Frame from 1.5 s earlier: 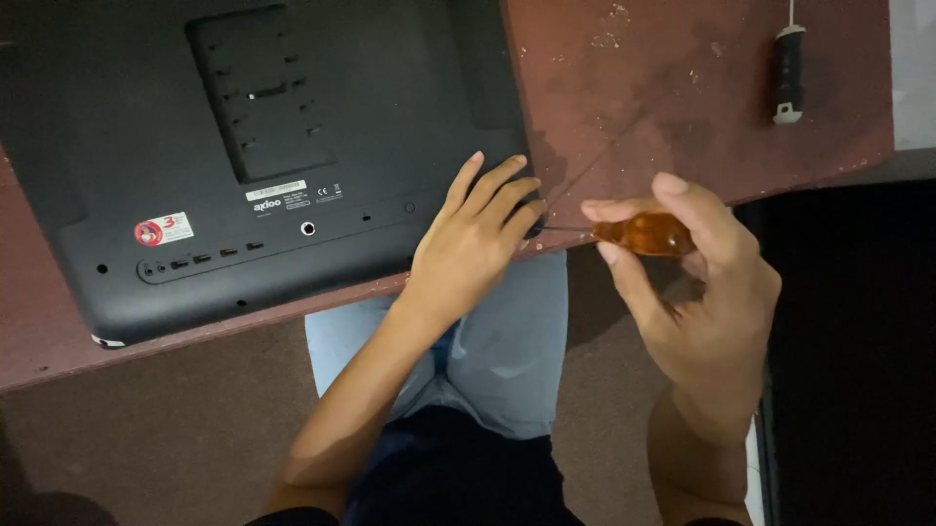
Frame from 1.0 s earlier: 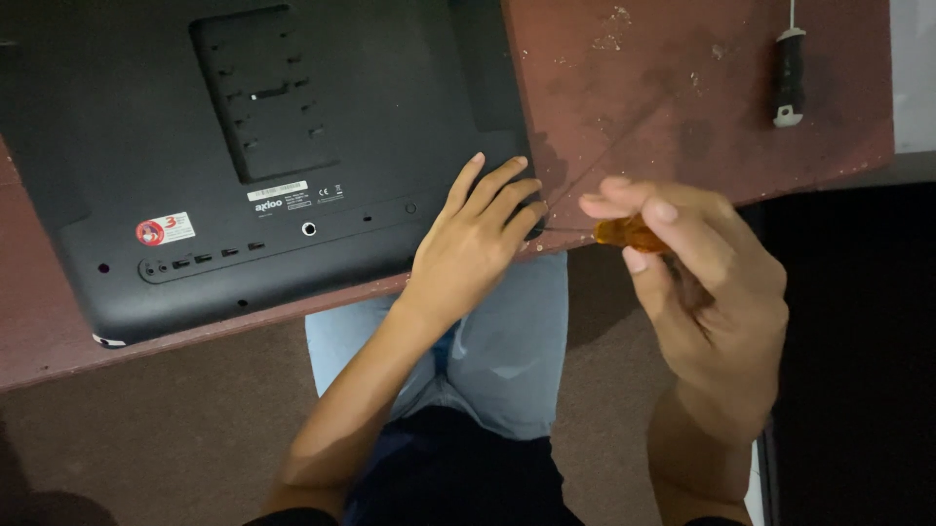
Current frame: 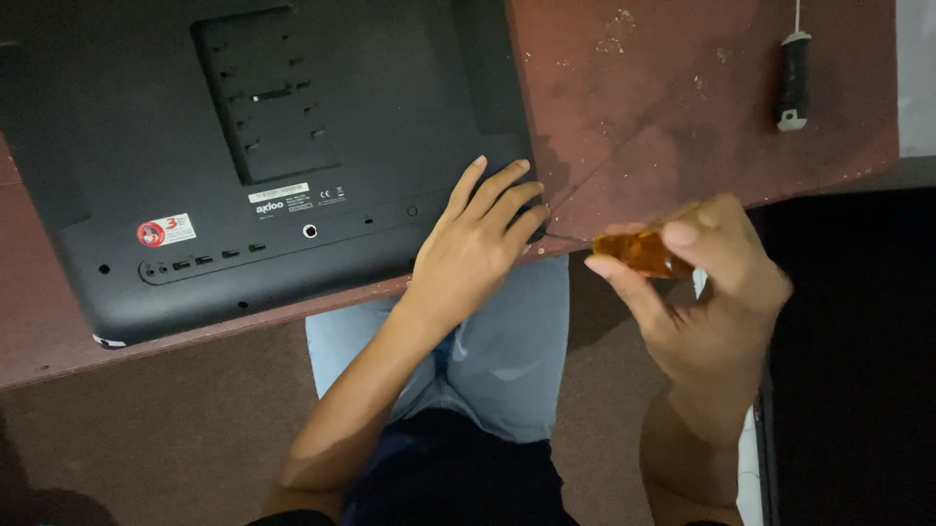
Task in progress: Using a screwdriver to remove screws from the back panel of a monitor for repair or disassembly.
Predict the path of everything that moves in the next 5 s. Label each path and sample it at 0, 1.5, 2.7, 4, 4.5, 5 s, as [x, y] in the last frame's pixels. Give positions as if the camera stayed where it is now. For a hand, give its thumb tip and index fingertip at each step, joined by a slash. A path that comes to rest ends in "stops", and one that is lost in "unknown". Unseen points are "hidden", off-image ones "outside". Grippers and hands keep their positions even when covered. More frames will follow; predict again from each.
amber-handled screwdriver: [614, 247] [631, 222] [627, 219] [620, 230] [606, 221] [614, 232]
left hand: [522, 218]/[540, 213] [472, 242]/[529, 165] [358, 198]/[367, 126] [373, 201]/[381, 126] [378, 204]/[386, 126] [385, 206]/[390, 129]
right hand: [595, 256]/[673, 230] [625, 237]/[678, 180] [612, 225]/[652, 178] [608, 250]/[660, 206] [631, 229]/[665, 165] [609, 243]/[632, 217]

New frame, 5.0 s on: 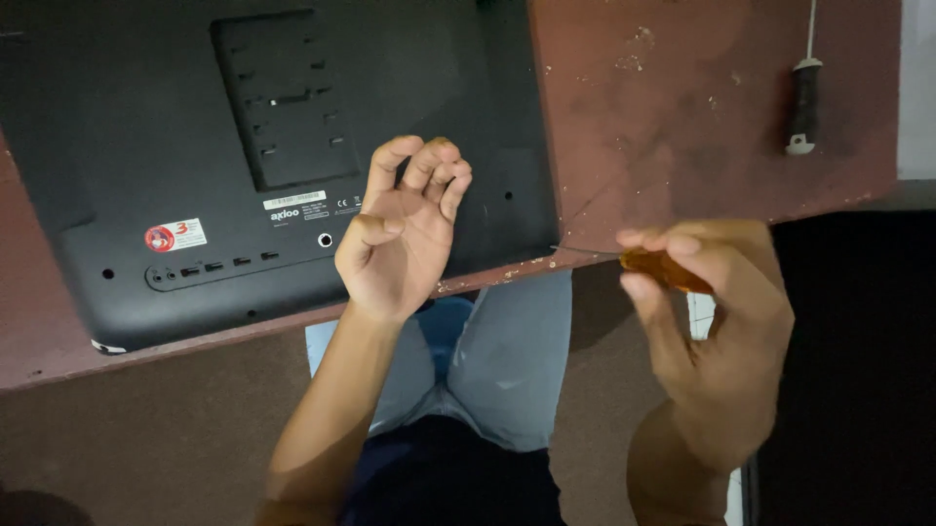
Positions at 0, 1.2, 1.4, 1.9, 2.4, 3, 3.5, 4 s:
amber-handled screwdriver: [638, 262] [785, 144] [779, 143] [774, 140] [777, 144] [738, 162] [609, 294] [593, 294]
left hand: [403, 222]/[413, 146] [583, 73]/[595, 55] [605, 14]/outside outside outside [407, 212]/[378, 219] [392, 314]/[343, 319] [392, 331]/[343, 331]
right hand: [631, 271]/[658, 249] [809, 178]/[812, 194] [806, 173]/[820, 196] [802, 168]/[823, 192] [800, 166]/[824, 190] [773, 184]/[809, 190] [666, 293]/[719, 241] [646, 290]/[706, 241]

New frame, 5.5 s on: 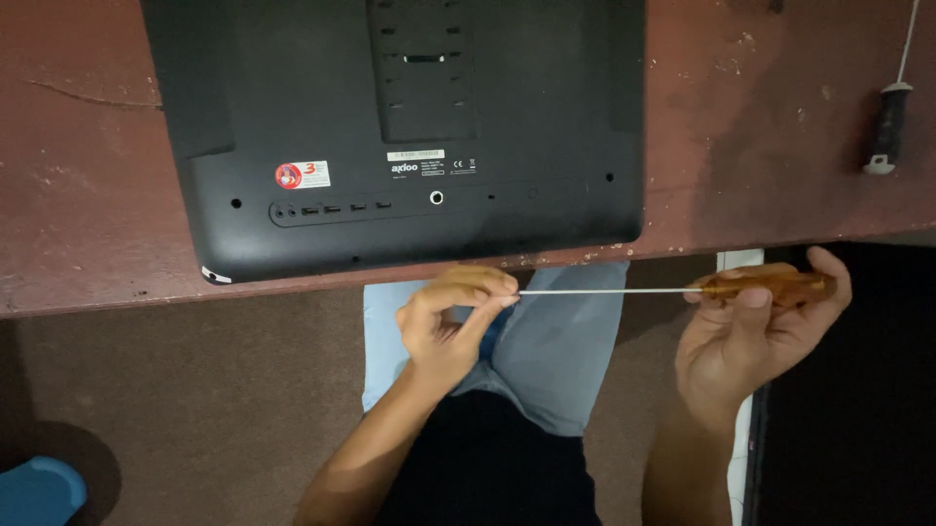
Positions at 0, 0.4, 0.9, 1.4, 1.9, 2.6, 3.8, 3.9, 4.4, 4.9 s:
amber-handled screwdriver: [695, 289] [686, 279] [741, 267] [700, 259] [670, 257] [630, 261] [625, 272] [628, 277] [615, 269] [624, 265]
left hand: [510, 296]/[482, 304] [524, 299]/[491, 272] [545, 276]/[553, 233] [544, 264]/[549, 242] [535, 253]/[543, 236] [533, 242]/[539, 232] [534, 241]/[538, 225] [533, 240]/[538, 223] [536, 250]/[534, 224] [536, 250]/[530, 226]
right hand: [764, 287]/[813, 258] [755, 274]/[789, 247] [791, 257]/[904, 240] [696, 283]/[886, 211] [650, 275]/[777, 205] [602, 288]/[690, 223] [600, 303]/[648, 247] [623, 306]/[652, 246] [565, 288]/[620, 268] [592, 277]/[615, 246]

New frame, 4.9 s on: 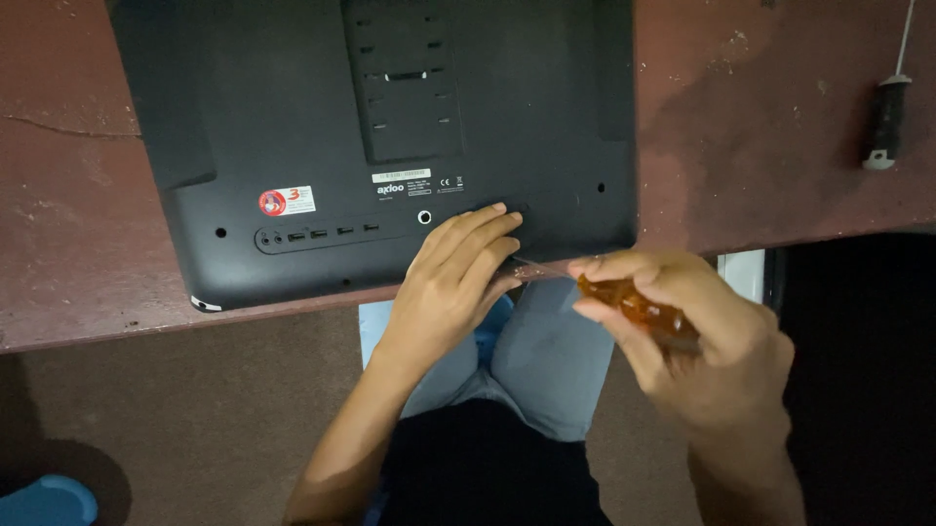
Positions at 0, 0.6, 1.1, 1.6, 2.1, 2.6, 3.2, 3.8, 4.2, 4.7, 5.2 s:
amber-handled screwdriver: [604, 294] [610, 295] [589, 306] [585, 288] [587, 285] [582, 289] [585, 284] [583, 290] [576, 294] stops
left hand: [520, 269]/[514, 246] [527, 269]/[513, 243] [522, 268]/[511, 241] [523, 273]/[509, 242] [523, 275]/[510, 242] [523, 273]/[513, 244] [499, 251]/[512, 244] stops
right hand: [572, 307]/[594, 275] [568, 316]/[637, 252] [555, 328]/[593, 322] [591, 309]/[624, 266] [603, 307]/[629, 233] [588, 310]/[620, 256] [580, 310]/[620, 241] [590, 307]/[611, 253] [542, 327]/[580, 269] [549, 297]/[580, 271] [546, 296]/[586, 280]

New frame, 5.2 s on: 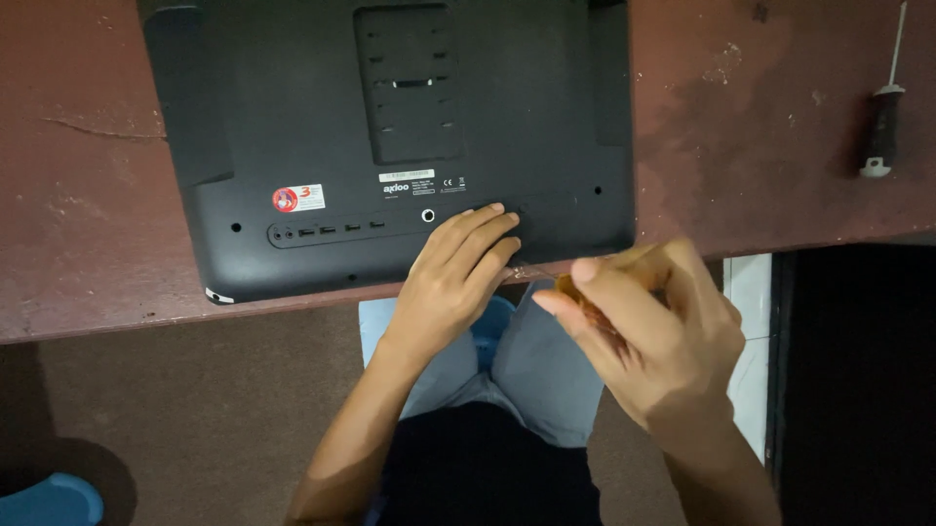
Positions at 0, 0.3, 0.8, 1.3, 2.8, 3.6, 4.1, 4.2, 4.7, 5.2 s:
amber-handled screwdriver: [570, 289] [576, 276] [572, 280] [573, 279] [574, 317] [568, 292] [581, 313] [583, 310] [570, 296] [556, 307]
right hand: [544, 288]/[581, 272] [582, 290]/[596, 230] [591, 291]/[609, 235] [582, 296]/[618, 250] [542, 333]/[581, 313] [546, 299]/[578, 282] [555, 329]/[592, 316] [549, 328]/[581, 313] [574, 309]/[561, 264] [531, 317]/[549, 302]

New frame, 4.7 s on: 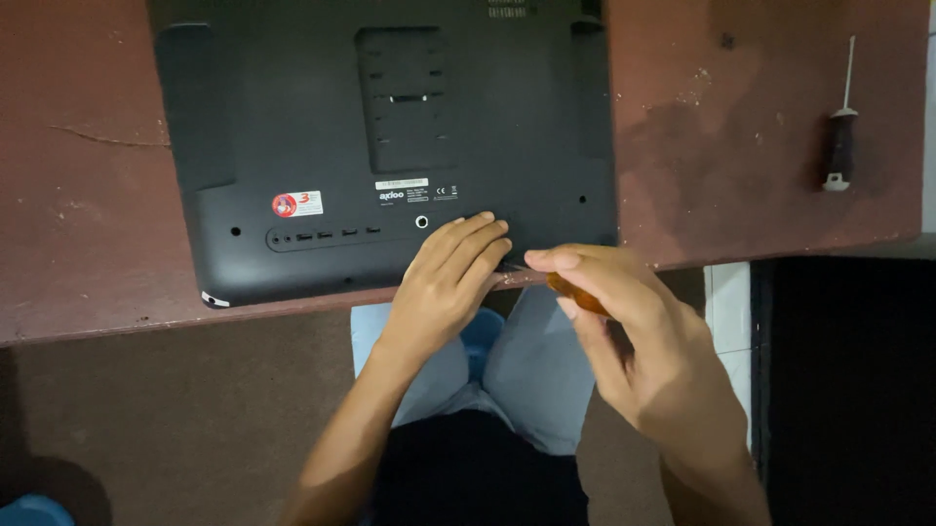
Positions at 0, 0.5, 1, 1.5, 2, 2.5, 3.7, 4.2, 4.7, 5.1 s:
amber-handled screwdriver: [567, 288] [553, 303] [827, 183] [811, 175] [817, 178] [813, 177] [807, 172] [810, 172] [697, 307] [686, 318]
small black screw: hidden hidden hidden hidden hidden hidden hidden hidden [556, 289] [536, 306]
left hand: [497, 257]/[506, 244] [495, 260]/[509, 244] [547, 249]/[535, 207] [678, 81]/[694, 53] [670, 44]/[709, 31] [683, 30]/[692, 37] [654, 32]/[685, 18] [696, 105]/[678, 104] [545, 279]/[505, 270] [523, 308]/[488, 297]
right hand: [571, 301]/[559, 257] [530, 312]/[546, 299] [875, 212]/[899, 220] [844, 209]/[857, 223] [839, 208]/[852, 226] [838, 206]/[851, 222] [836, 204]/[845, 220] [839, 203]/[844, 220] [768, 315]/[807, 288] [754, 333]/[794, 301]

